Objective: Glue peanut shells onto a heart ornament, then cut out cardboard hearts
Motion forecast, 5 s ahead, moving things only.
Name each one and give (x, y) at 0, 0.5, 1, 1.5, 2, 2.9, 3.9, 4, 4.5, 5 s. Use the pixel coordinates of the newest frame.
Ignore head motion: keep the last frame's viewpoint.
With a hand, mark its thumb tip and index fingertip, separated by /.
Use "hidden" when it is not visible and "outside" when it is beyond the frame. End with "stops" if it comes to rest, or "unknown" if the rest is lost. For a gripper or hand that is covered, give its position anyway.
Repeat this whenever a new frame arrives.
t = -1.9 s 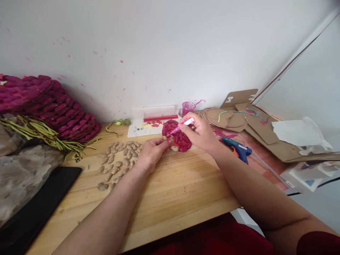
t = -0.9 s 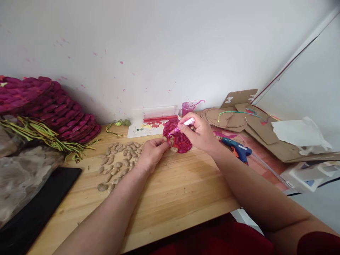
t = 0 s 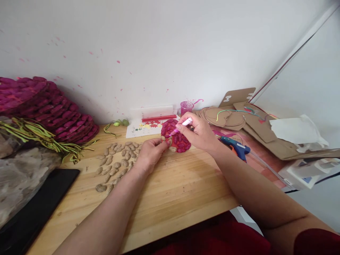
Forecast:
white and pink paint brush pen: (181, 126) (177, 132) (179, 130) (181, 127) (180, 128) (181, 126) stops
right hand: (177, 125)/(180, 127) (172, 133)/(174, 135) (175, 131)/(176, 132) (177, 128)/(178, 129) (176, 127)/(179, 128) (177, 126)/(180, 127) stops

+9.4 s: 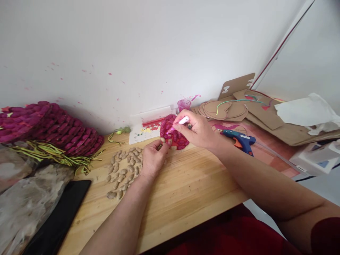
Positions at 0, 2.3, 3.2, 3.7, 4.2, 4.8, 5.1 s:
white and pink paint brush pen: (178, 125) hidden (184, 99) (185, 96) (194, 107) (182, 127) (182, 128)

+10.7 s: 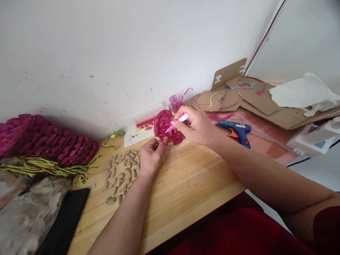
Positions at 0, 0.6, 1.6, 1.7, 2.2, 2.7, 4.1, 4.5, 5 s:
white and pink paint brush pen: (177, 123) (178, 124) (178, 121) (179, 121) (177, 122) (176, 125) (178, 93) (179, 90) (183, 89)
magenta peanut shell heart ornament: (168, 127) (168, 128) (168, 128) (168, 128) (168, 129) (164, 128) (171, 133) stops
left hand: (168, 139)/(166, 146) (168, 139)/(165, 148) (168, 139)/(164, 148) (168, 139)/(164, 148) (167, 139)/(163, 148) (165, 137)/(161, 148) (165, 138)/(168, 143) (169, 140)/(171, 142) (169, 140)/(166, 148)
right hand: (171, 123)/(176, 125) (172, 123)/(178, 124) (172, 120)/(177, 121) (172, 120)/(178, 122) (172, 120)/(177, 122) (170, 122)/(175, 124) (174, 97)/(176, 97) (174, 95)/(176, 95) (183, 80)/(183, 86)

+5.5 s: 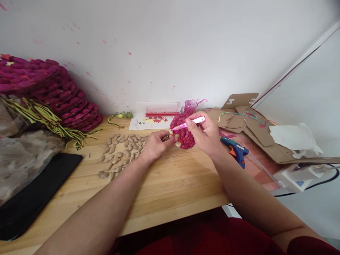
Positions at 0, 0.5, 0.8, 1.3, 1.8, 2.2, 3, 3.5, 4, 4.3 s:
white and pink paint brush pen: (189, 123) (185, 127) (184, 126) (183, 128) (182, 129) (182, 129) (181, 131) (182, 129) (186, 125) (186, 125)
magenta peanut shell heart ornament: (183, 132) (181, 132) (181, 131) (179, 129) (179, 127) (179, 124) stops
left hand: (180, 139)/(177, 140) (180, 137)/(176, 141) (180, 137)/(176, 141) (180, 136)/(174, 141) (177, 136)/(173, 139) (177, 136)/(170, 143) stops
right hand: (186, 120)/(188, 122) (183, 124)/(184, 127) (182, 124)/(183, 126) (180, 127)/(182, 129) (179, 129)/(180, 131) (179, 128)/(179, 130) (178, 130)/(178, 133) (178, 128)/(178, 131) (183, 124)/(184, 126) (183, 123)/(185, 126)

